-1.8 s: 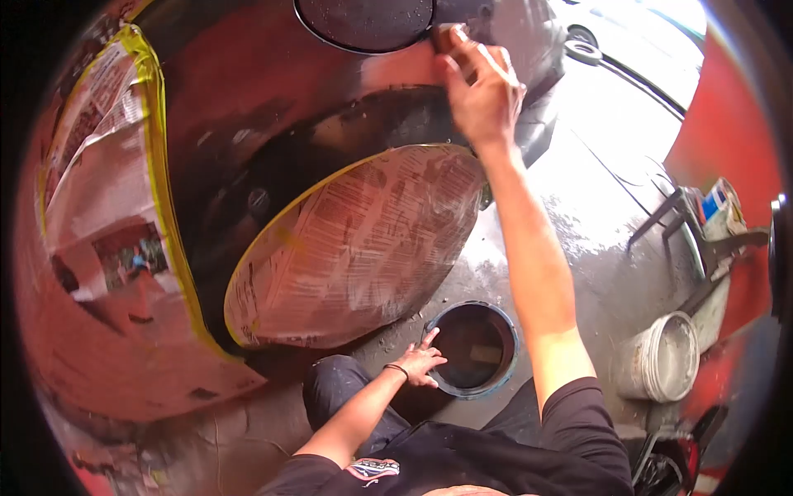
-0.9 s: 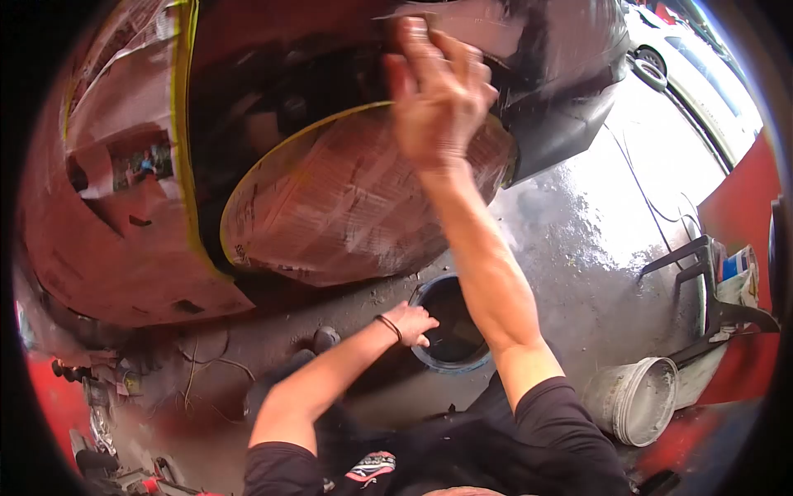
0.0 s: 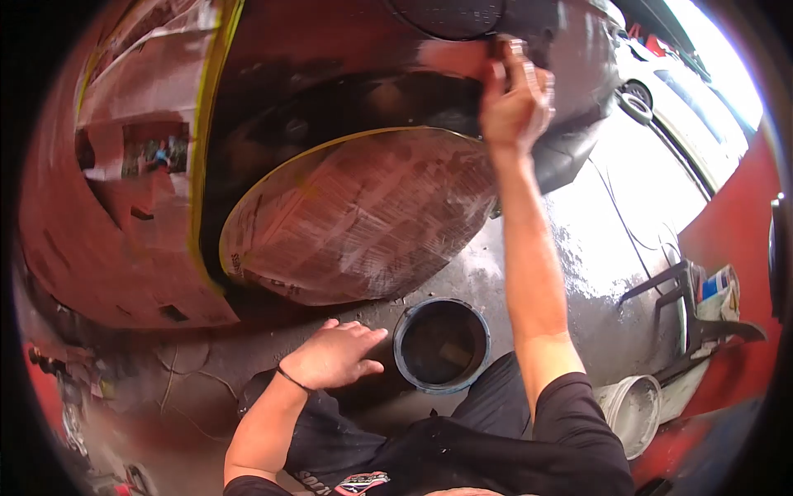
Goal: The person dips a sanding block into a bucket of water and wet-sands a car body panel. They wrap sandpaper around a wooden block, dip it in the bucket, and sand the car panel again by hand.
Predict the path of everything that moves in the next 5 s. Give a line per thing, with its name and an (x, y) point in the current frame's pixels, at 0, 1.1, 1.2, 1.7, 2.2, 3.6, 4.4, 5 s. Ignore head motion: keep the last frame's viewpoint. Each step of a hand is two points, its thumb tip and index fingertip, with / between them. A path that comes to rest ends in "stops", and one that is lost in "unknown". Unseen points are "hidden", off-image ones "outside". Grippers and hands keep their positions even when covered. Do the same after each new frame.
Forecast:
wooden sanding block wrapped in sandpaper: (506, 52) (433, 308) (435, 306) (434, 320) (433, 317) (455, 322) (521, 174) (470, 55)
left hand: (378, 371)/(381, 333) (375, 403)/(410, 400) (355, 418)/(394, 411) (385, 370)/(400, 384) (354, 378)/(378, 388) (447, 309)/(465, 301) (519, 197)/(542, 169) (485, 77)/(520, 58)
right hand: (489, 66)/(508, 48) (432, 320)/(434, 300) (433, 320)/(436, 300) (434, 327)/(429, 320) (435, 329)/(431, 315) (471, 308)/(455, 303) (477, 296)/(478, 292) (468, 304)/(471, 297)

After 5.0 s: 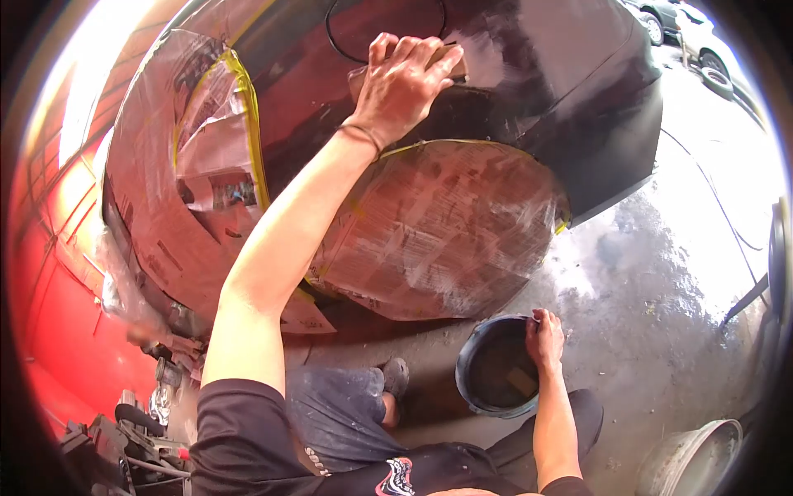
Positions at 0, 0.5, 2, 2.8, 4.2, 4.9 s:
wooden sanding block wrapped in sandpaper: (415, 72) (447, 58) (461, 40) (482, 53) (439, 50) (499, 73)
left hand: (443, 84)/(460, 52) (455, 76)/(473, 44) (477, 50)/(493, 26) (499, 57)/(524, 46) (465, 49)/(490, 30) (495, 74)/(528, 61)

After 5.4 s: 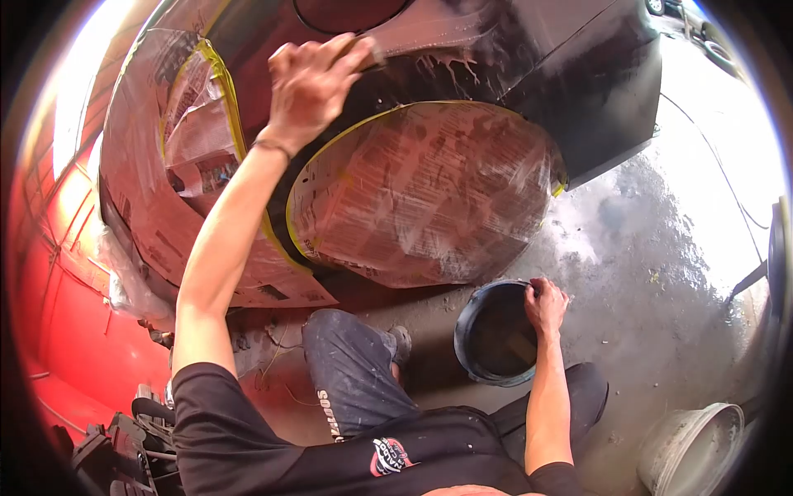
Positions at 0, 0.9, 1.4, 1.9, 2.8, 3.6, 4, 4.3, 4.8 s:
wooden sanding block wrapped in sandpaper: (341, 60) (489, 77) (484, 334) (492, 320) (519, 262) (512, 270) (506, 280) (493, 283) (494, 282)
left hand: (353, 75)/(370, 45) (523, 91)/(541, 73) (506, 352)/(510, 347) (507, 304)/(510, 306) (520, 269)/(522, 262) (501, 261)/(504, 244) (503, 270)/(507, 254) (491, 276)/(498, 259) (492, 278)/(497, 259)
right hand: (530, 288)/(534, 282) (543, 279)/(546, 269) (550, 297)/(550, 288) (518, 303)/(523, 299) (522, 297)/(525, 290) (503, 293)/(521, 277) (496, 308)/(509, 284) (489, 313)/(498, 290) (494, 307)/(503, 292)

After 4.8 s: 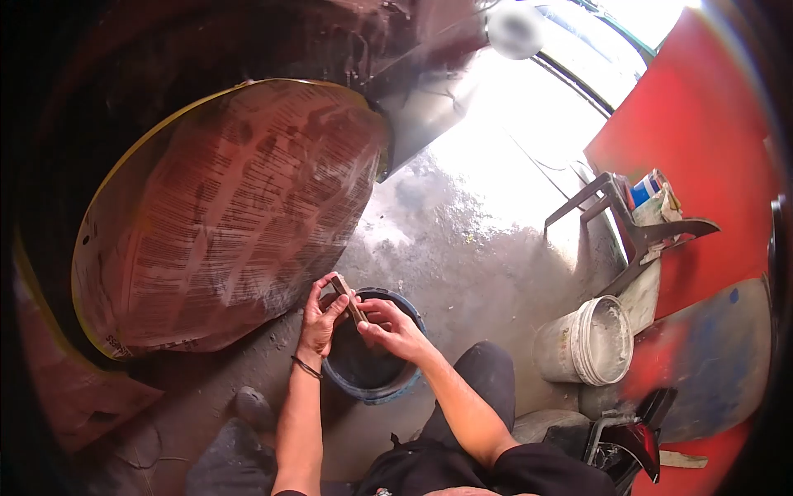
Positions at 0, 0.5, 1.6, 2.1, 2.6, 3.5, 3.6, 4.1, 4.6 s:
wooden sanding block wrapped in sandpaper: (348, 301) (395, 293) (449, 290) (445, 276) (398, 320) (384, 235) (381, 217) (359, 70) outside
left hand: (347, 297)/(338, 275) (371, 274)/(369, 256) (490, 23)/(504, 1) (499, 28)/(512, 8) (402, 75)/(427, 38) unknown
right hand: (363, 327)/(362, 308) (409, 281)/(384, 282) (444, 298)/(453, 305) (438, 283)/(452, 290) (401, 327)/(403, 309) unknown

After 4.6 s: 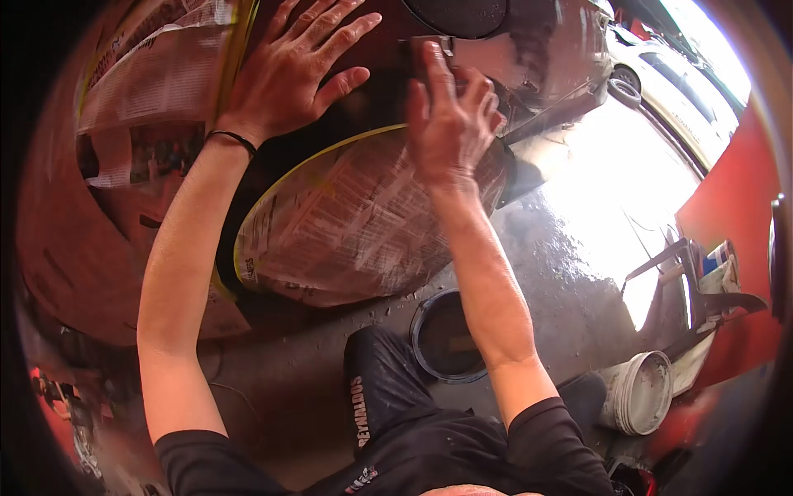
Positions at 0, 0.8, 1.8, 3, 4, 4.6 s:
wooden sanding block wrapped in sandpaper: (431, 62) (463, 68) (482, 73) (429, 69) (505, 55) (532, 87)
left hand: (369, 70)/(378, 11) (369, 72)/(375, 13) (360, 68)/(364, 14) (373, 65)/(386, 10) (364, 64)/(361, 12) (339, 46)/(330, 2)
right hand: (426, 85)/(442, 49) (456, 85)/(472, 57) (472, 86)/(487, 61) (442, 81)/(445, 47) (496, 72)/(510, 46) (515, 90)/(531, 76)

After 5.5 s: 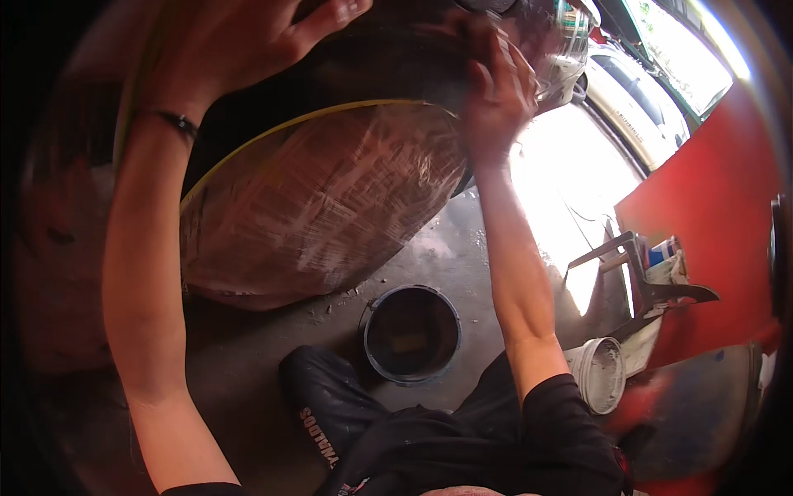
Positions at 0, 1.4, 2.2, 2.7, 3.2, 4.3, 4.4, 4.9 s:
wooden sanding block wrapped in sandpaper: (481, 43) (506, 292) (501, 287) (487, 296) (438, 328) (410, 323) (419, 321) (425, 331)
left hand: outside (401, 335)/(396, 308) (402, 325)/(400, 308) (398, 329)/(394, 322) (391, 319)/(388, 312) (390, 327)/(386, 319) (387, 317)/(379, 312) (399, 310)/(401, 303)
right hand: (473, 62)/(495, 34) (513, 286)/(514, 273) (509, 279)/(506, 269) (492, 285)/(484, 279) (438, 314)/(434, 313) (409, 331)/(411, 326) (415, 326)/(416, 322) (425, 325)/(422, 303)

